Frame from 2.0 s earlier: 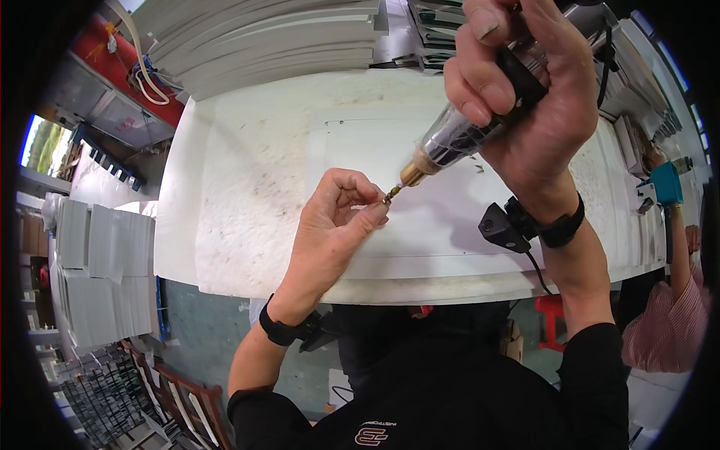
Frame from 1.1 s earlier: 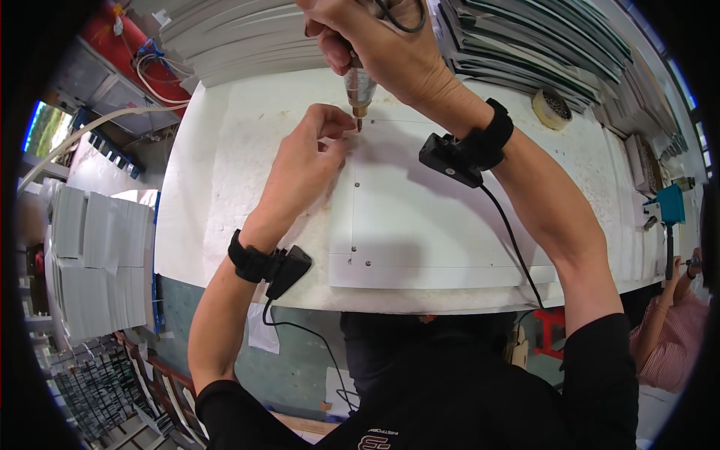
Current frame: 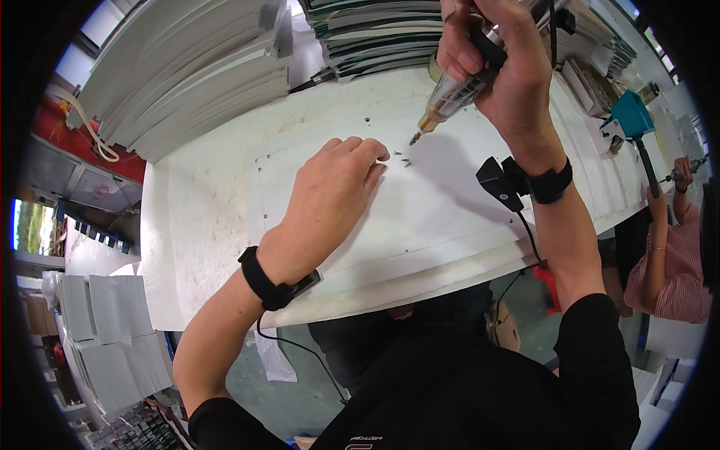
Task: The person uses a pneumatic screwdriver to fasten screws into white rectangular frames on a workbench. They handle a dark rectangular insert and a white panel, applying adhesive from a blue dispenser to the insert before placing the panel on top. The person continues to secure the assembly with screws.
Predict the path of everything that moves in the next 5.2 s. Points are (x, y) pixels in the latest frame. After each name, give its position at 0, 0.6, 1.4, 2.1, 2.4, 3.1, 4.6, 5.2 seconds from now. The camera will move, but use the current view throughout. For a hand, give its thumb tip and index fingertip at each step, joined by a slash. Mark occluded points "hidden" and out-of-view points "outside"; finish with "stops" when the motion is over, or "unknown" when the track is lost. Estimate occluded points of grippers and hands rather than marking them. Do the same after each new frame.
silver pneumatic screwdriver: (481, 65) (520, 104) (504, 161) (498, 165) (495, 172) (451, 186) (569, 118) (533, 98)
small metal screw: (397, 153) (390, 191) (379, 253) (380, 253) (392, 250) (406, 248) stops
small metal screw: hidden hidden hidden hidden hidden hidden (397, 160) (402, 187)
left hand: (377, 169)/(379, 157) (376, 155)/(376, 149) (374, 253)/(363, 245) (377, 253)/(362, 245) (390, 255)/(380, 244) (386, 255)/(389, 238) (386, 164)/(380, 161) (396, 189)/(385, 179)
right hand: outside/(467, 12) (545, 12)/(521, 44) (574, 67)/(538, 69) (576, 73)/(527, 77) (565, 72)/(506, 76) (373, 228)/(398, 219) (610, 52)/(573, 67) (583, 19)/(550, 43)

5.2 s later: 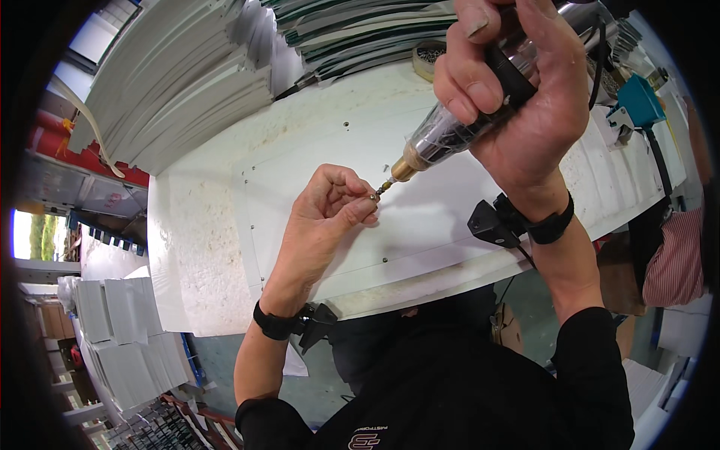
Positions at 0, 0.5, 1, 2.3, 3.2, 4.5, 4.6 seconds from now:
silver pneumatic screwdriver: (493, 90) (474, 86) (328, 51) (410, 46) (585, 124) (642, 153) (643, 150)
small metal screw: (375, 196) (371, 192) (347, 126) (268, 149) stops
left hand: (370, 198)/(359, 188) (367, 194)/(357, 182) (335, 137)/(339, 123) (372, 179)/(369, 160) (380, 177)/(382, 169) (509, 221)/(507, 210) (507, 223)/(504, 212)
right hand: outside/(507, 17) outside/(480, 7) (267, 12)/(288, 36) outside (592, 77)/(570, 78) (661, 109)/(642, 104) (661, 110)/(642, 104)

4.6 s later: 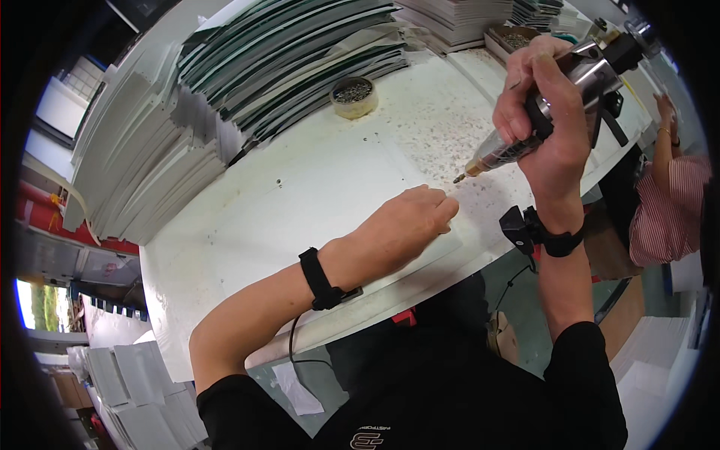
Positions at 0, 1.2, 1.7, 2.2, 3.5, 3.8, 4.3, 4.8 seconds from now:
silver pneumatic screwdriver: (542, 115) (321, 159) (327, 162) (328, 163) (310, 183) (303, 181) (432, 65) (444, 75)
white framed mirror panel: (318, 236) (260, 253) stops
small metal screw: hidden (320, 258) (321, 260) (324, 257) (353, 247) stops
left hand: (446, 230)/(438, 221) (319, 264)/(312, 252) (321, 264)/(311, 251) (324, 260)/(315, 249) (330, 250)/(335, 232) (332, 248)/(335, 232) (343, 94)/(344, 91) (359, 95)/(358, 96)
right hand: (549, 60)/(530, 65) (305, 35)/(303, 97) (311, 35)/(304, 102) (308, 36)/(308, 107) (264, 233)/(282, 210) (257, 215)/(265, 189) (387, 43)/(390, 52) (425, 49)/(424, 58)

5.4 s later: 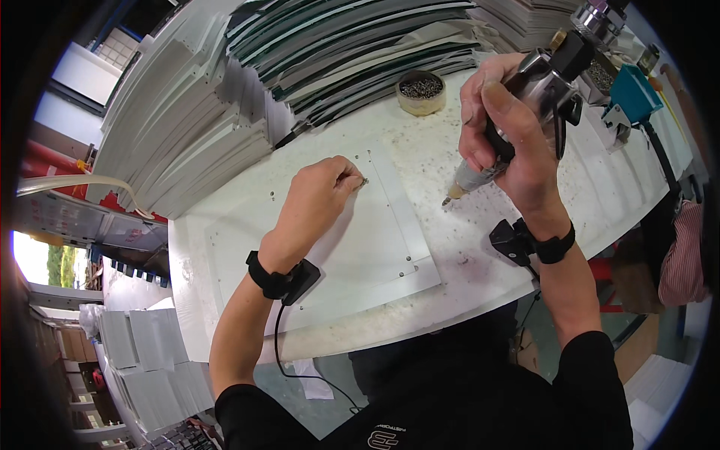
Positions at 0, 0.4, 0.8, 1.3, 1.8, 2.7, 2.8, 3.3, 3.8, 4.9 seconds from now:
silver pneumatic screwdriver: (518, 118) (500, 131) (479, 139) (462, 143) (462, 142) (367, 132) (362, 127) (331, 145) (389, 77) (400, 67)
small metal screw: (364, 181) (352, 206) (369, 217) (368, 218) (369, 219) (386, 204) stops
small metal screw: hidden (352, 170) (352, 170) (352, 170) (352, 170) (352, 170) (352, 170) (355, 168) (357, 166) (332, 203)
left hand: (357, 180)/(353, 178) (347, 200)/(348, 203) (359, 215)/(367, 223) (362, 218)/(372, 225) (364, 220)/(373, 225) (375, 213)/(382, 203) (375, 212)/(378, 201) (362, 209)/(360, 199) (347, 171)/(354, 162) (333, 210)/(330, 201)
right hand: (489, 79)/(478, 87) (508, 62)/(467, 73) (520, 70)/(470, 66) (507, 69)/(456, 68) (505, 72)/(456, 70) (299, 125)/(323, 135) (299, 124)/(323, 130) (285, 174)/(300, 167) (329, 11)/(350, 55) outside/(378, 36)

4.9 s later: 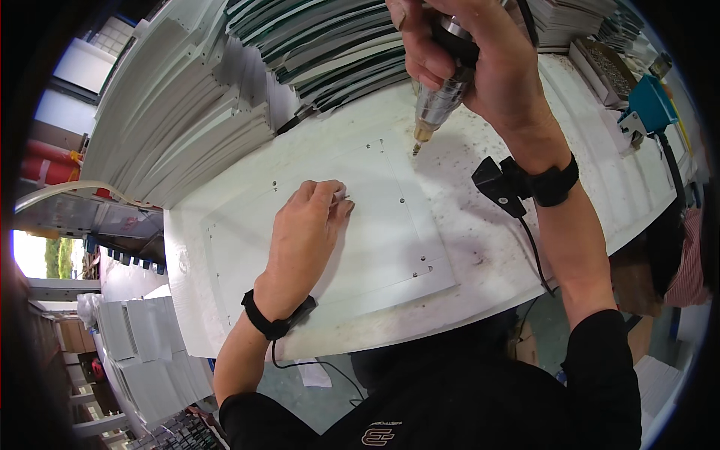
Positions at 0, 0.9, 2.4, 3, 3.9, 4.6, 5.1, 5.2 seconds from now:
silver pneumatic screwdriver: (452, 54) (454, 62) (440, 73) (368, 68) (358, 76) (219, 250) (189, 251) (200, 236)
small metal screw: (343, 196) hidden (373, 190) (382, 148) (382, 151) hidden hidden hidden
left hand: (342, 202)/(339, 192) (342, 202)/(342, 191) (368, 193)/(364, 181) (368, 165)/(372, 147) (357, 160)/(361, 136) (229, 318)/(193, 307) (200, 283)/(187, 270) (200, 279)/(189, 269)
right hand: outside/(425, 15) outside/(417, 5) outside/(418, 18) (301, 41)/(325, 62) (299, 71)/(311, 78) (219, 258)/(201, 252) (199, 239)/(173, 232) (216, 216)/(188, 204)

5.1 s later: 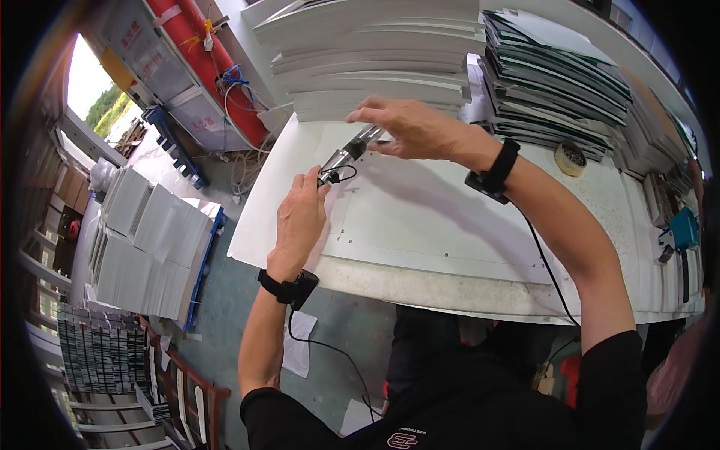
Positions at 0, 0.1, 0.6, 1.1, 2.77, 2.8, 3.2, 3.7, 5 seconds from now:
silver pneumatic screwdriver: (351, 152) (354, 151) (335, 155) (343, 154) hidden hidden hidden hidden hidden
white framed mirror panel: (439, 208) (439, 208) (439, 208) (442, 203) (571, 422) (571, 419) outside outside outside
left hand: (327, 187)/(319, 170) (319, 187)/(311, 172) (306, 189)/(296, 173) (359, 221)/(341, 194) (605, 362)/(600, 352) (604, 372)/(602, 361) (564, 444)/(557, 444) outside outside
right hand: (378, 148)/(360, 125) (418, 142)/(400, 116) (563, 206)/(560, 188) (542, 255)/(550, 231) outside outside outside outside outside

